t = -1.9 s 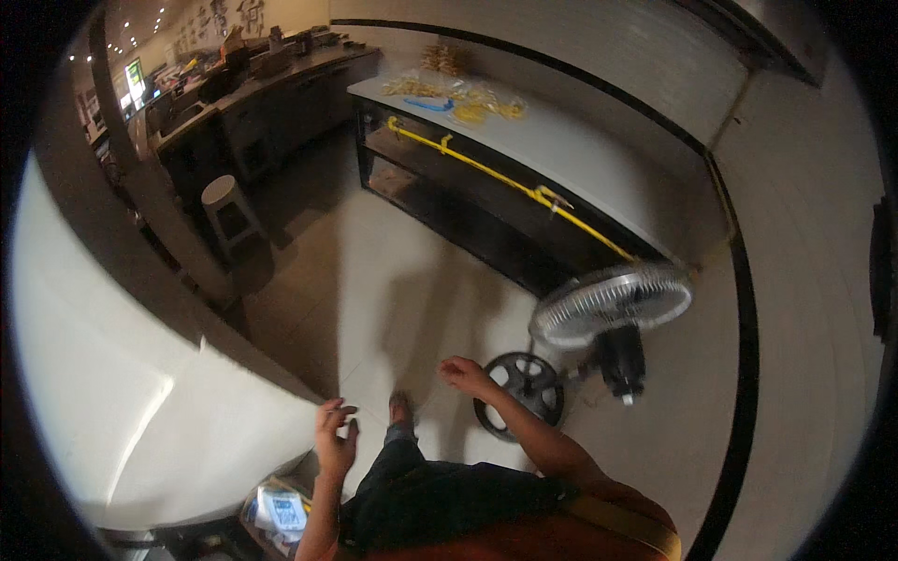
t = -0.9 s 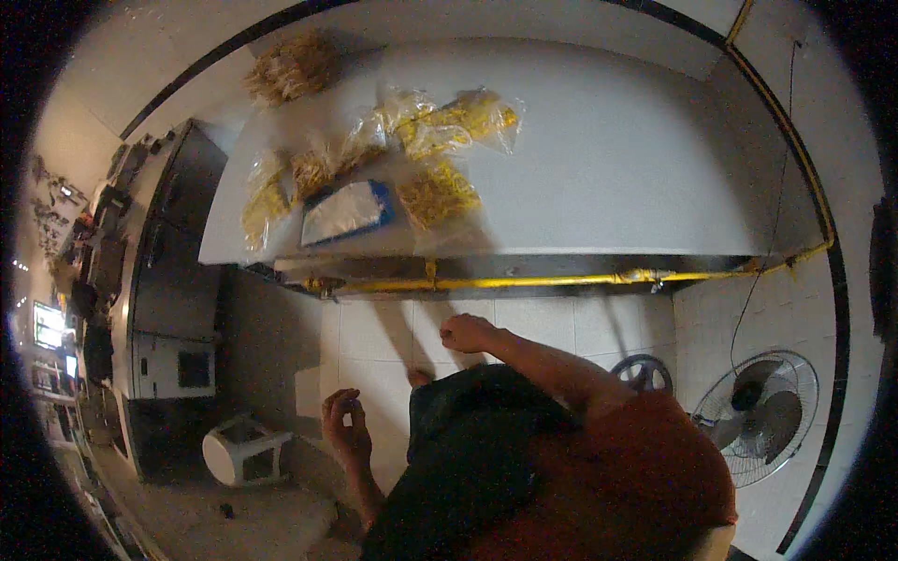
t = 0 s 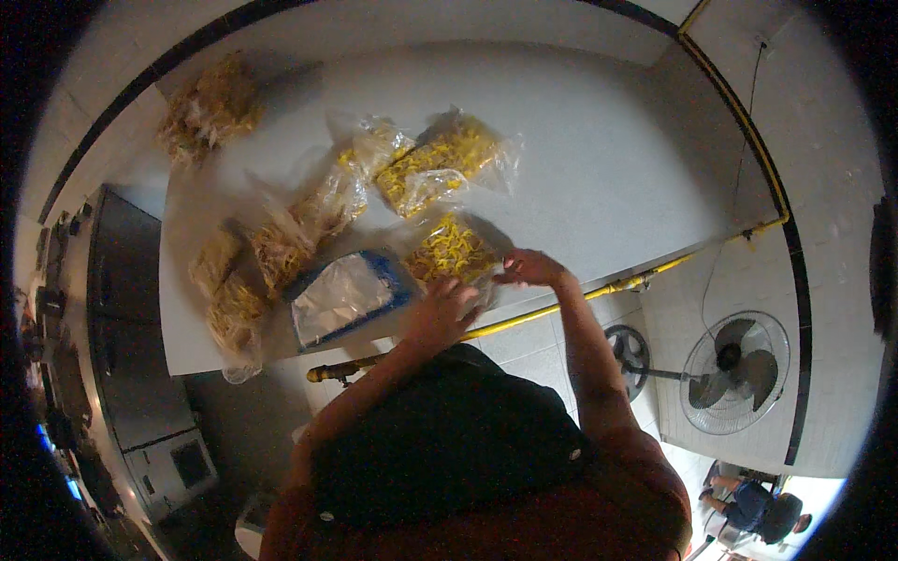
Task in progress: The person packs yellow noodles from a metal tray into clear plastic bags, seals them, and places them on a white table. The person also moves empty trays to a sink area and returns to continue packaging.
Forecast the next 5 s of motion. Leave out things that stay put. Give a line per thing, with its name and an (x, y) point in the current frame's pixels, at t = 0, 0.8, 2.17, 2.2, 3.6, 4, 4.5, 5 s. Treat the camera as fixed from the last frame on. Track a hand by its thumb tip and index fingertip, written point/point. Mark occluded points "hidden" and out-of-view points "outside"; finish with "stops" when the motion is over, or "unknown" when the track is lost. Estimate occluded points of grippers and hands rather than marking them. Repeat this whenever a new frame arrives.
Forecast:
clear bag of yellow noodles: (452, 252) (453, 250) (151, 311) (149, 307) (176, 309) (173, 317) (150, 327) (149, 314)
left hand: (470, 305)/(468, 290) (454, 291)/(446, 277) (150, 323)/(158, 315) (154, 321)/(161, 315) (212, 322)/(217, 321) (202, 333)/(211, 320) (166, 305)/(172, 302) (154, 314)/(150, 284)
right hand: (498, 274)/(507, 269) (509, 261)/(504, 252) (178, 313)/(176, 306) (182, 314)/(180, 309) (215, 345)/(224, 345) (195, 351)/(203, 355) (150, 344)/(166, 314) (180, 307)/(187, 296)

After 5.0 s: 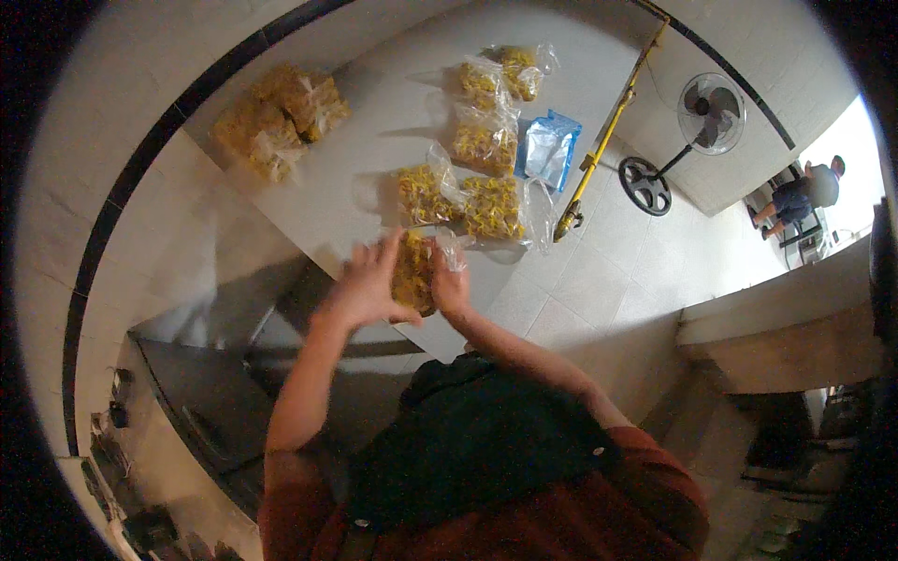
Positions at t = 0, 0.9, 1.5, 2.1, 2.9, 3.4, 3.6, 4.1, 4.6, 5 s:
clear bag of yellow noodles: (414, 273) (425, 302) (420, 299) (429, 290) (431, 291) (423, 303) (424, 301) (450, 304) (468, 28) (415, 387)
left hand: (407, 284)/(405, 222) (459, 365)/(465, 343) (474, 318)/(474, 289) (467, 322)/(472, 303) (455, 330)/(469, 304) (448, 337)/(459, 321) (453, 334)/(463, 319) (428, 278)/(425, 264) (435, 116)/(461, 84) (424, 358)/(448, 336)
right hand: (430, 253)/(428, 241) (462, 317)/(473, 342) (481, 329)/(478, 326) (448, 260)/(454, 278) (463, 350)/(450, 346) (459, 357)/(450, 347) (462, 349)/(462, 334) (443, 263)/(436, 261) (503, 155)/(458, 199) (445, 298)/(416, 299)

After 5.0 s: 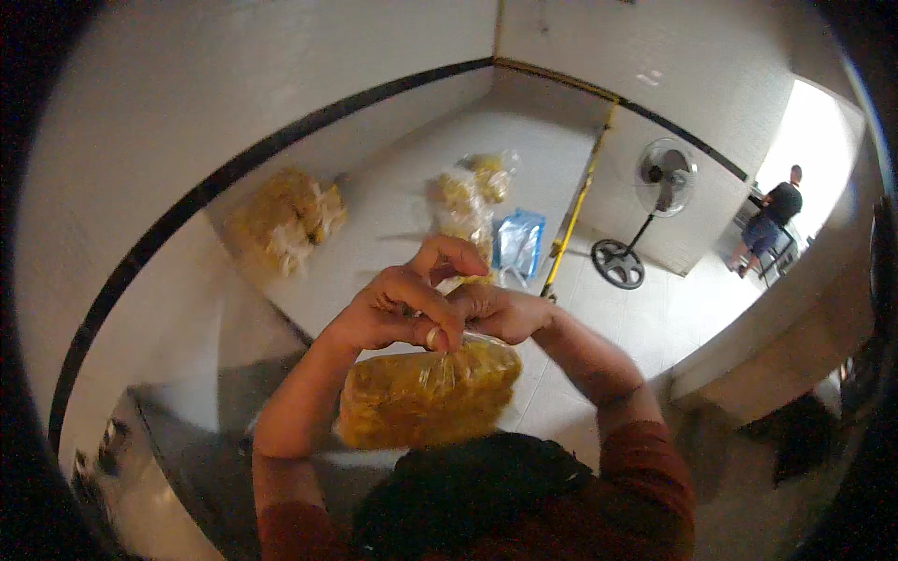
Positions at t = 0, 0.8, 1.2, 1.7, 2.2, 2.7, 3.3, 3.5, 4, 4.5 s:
clear bag of yellow noodles: (428, 394) (432, 359) (432, 351) (419, 363) (412, 364) (410, 365) (409, 367) (413, 370) stops
left hand: (437, 351)/(452, 338) (432, 361)/(428, 355) (428, 342)/(429, 339) (414, 360)/(416, 353) (406, 365)/(416, 360) (405, 365)/(412, 362) (404, 363)/(409, 364) (408, 363)/(408, 359) (404, 364)/(406, 360) (417, 364)/(412, 363)
right hand: (445, 336)/(424, 339) (443, 346)/(429, 347) (444, 330)/(434, 336) (428, 341)/(425, 333) (419, 365)/(418, 352) (423, 367)/(422, 357) (414, 363)/(417, 358) (416, 364)/(418, 361) (418, 367)/(419, 361) (427, 366)/(425, 359)

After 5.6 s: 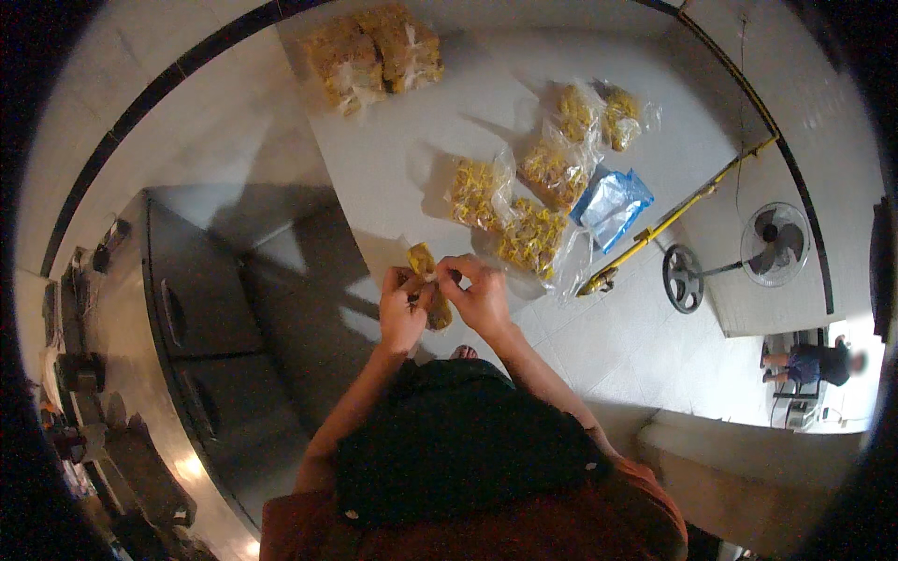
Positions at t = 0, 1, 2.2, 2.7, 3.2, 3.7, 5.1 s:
clear bag of yellow noodles: (429, 285) (381, 205) (469, 48) (445, 44) (454, 44) stops
clear bag of yellow noodles: (477, 191) (477, 191) (477, 191) (477, 191) (482, 184) (486, 143) (417, 269)
left hand: (429, 288)/(425, 279) (378, 233)/(381, 227) (403, 179)/(397, 179) (406, 177)/(401, 178) (476, 192)/(457, 180) (466, 116)/(456, 110) (438, 344)/(444, 327)
right hand: (442, 277)/(444, 266) (462, 286)/(460, 250) (476, 46)/(478, 42) (444, 57)/(444, 44) (509, 188)/(496, 156) (472, 103)/(465, 79) (460, 280)/(449, 280)

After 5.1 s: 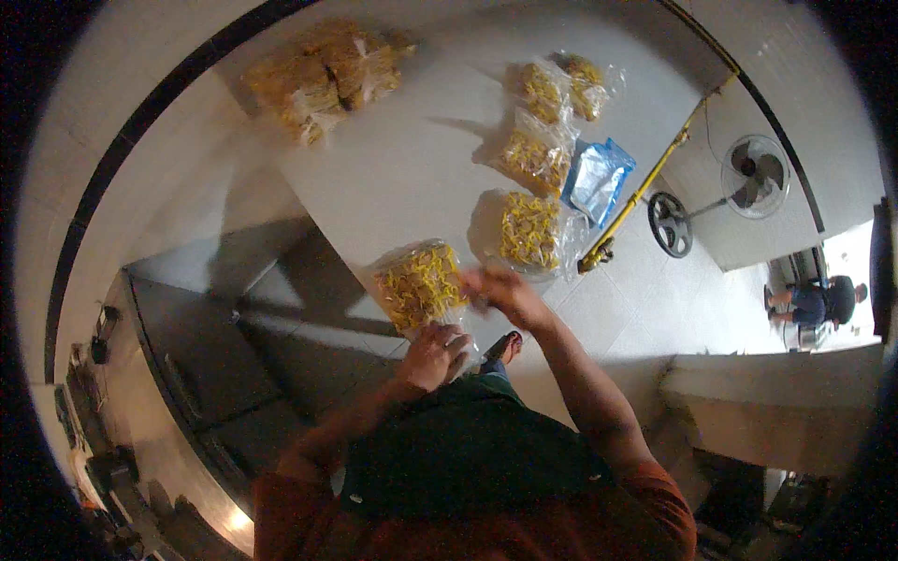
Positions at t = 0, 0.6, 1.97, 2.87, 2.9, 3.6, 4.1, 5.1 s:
clear bag of yellow noodles: (421, 288) (427, 290) (467, 315) (632, 291) (618, 286) (486, 298) (477, 283) (486, 282)
left hand: (460, 355)/(462, 338) (450, 363)/(468, 342) (440, 293)/(437, 279) (608, 291)/(621, 286) (595, 290)/(605, 286) (464, 291)/(466, 284) (468, 289)/(473, 284) (481, 283)/(484, 283)
right hand: (470, 293)/(458, 294) (443, 322)/(427, 328) (463, 279)/(460, 278) (605, 270)/(586, 267) (593, 269)/(575, 264) (492, 289)/(479, 286) (492, 296)/(493, 283) (493, 287)/(494, 277)

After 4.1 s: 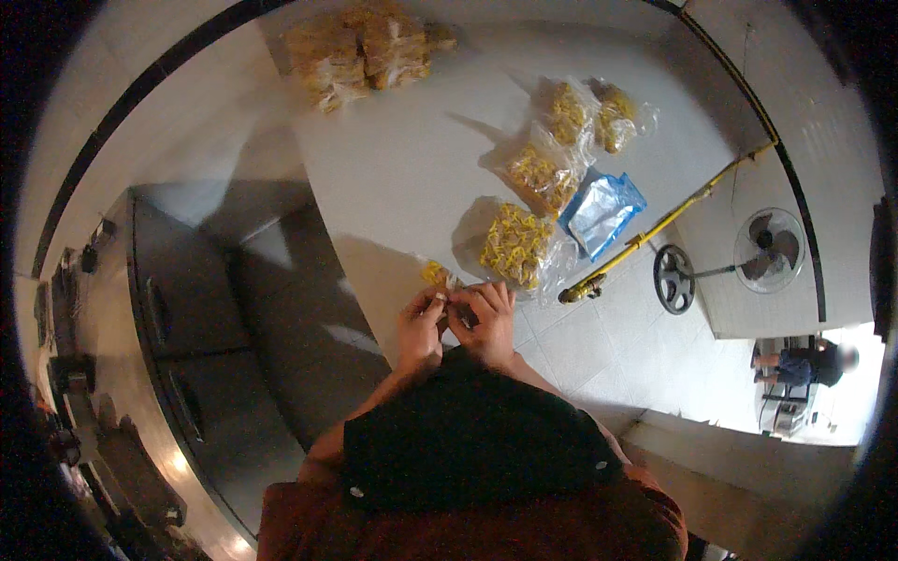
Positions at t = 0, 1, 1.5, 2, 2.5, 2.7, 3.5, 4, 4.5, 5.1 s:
clear bag of yellow noodles: (442, 292) (452, 293) (450, 293) (446, 295) (471, 277) (485, 204) (441, 29) (452, 29) stops
clear bag of yellow noodles: (518, 245) (518, 245) (518, 245) (518, 245) (518, 245) (518, 245) (518, 245) (518, 245) (521, 247) (484, 245)
left hand: (436, 296)/(442, 292) (450, 293)/(454, 294) (450, 295)/(447, 289) (456, 308)/(455, 293) (406, 212)/(402, 202) (398, 195)/(395, 190) (401, 207)/(398, 204) (427, 210)/(423, 202) (549, 221)/(550, 209) (514, 188)/(507, 186)
right hand: (457, 310)/(461, 296) (462, 301)/(466, 291) (464, 300)/(467, 294) (461, 298)/(463, 291) (470, 278)/(474, 248) (492, 193)/(486, 178) (436, 44)/(450, 29) (558, 239)/(564, 238) (585, 252)/(610, 208) (523, 242)/(537, 208)

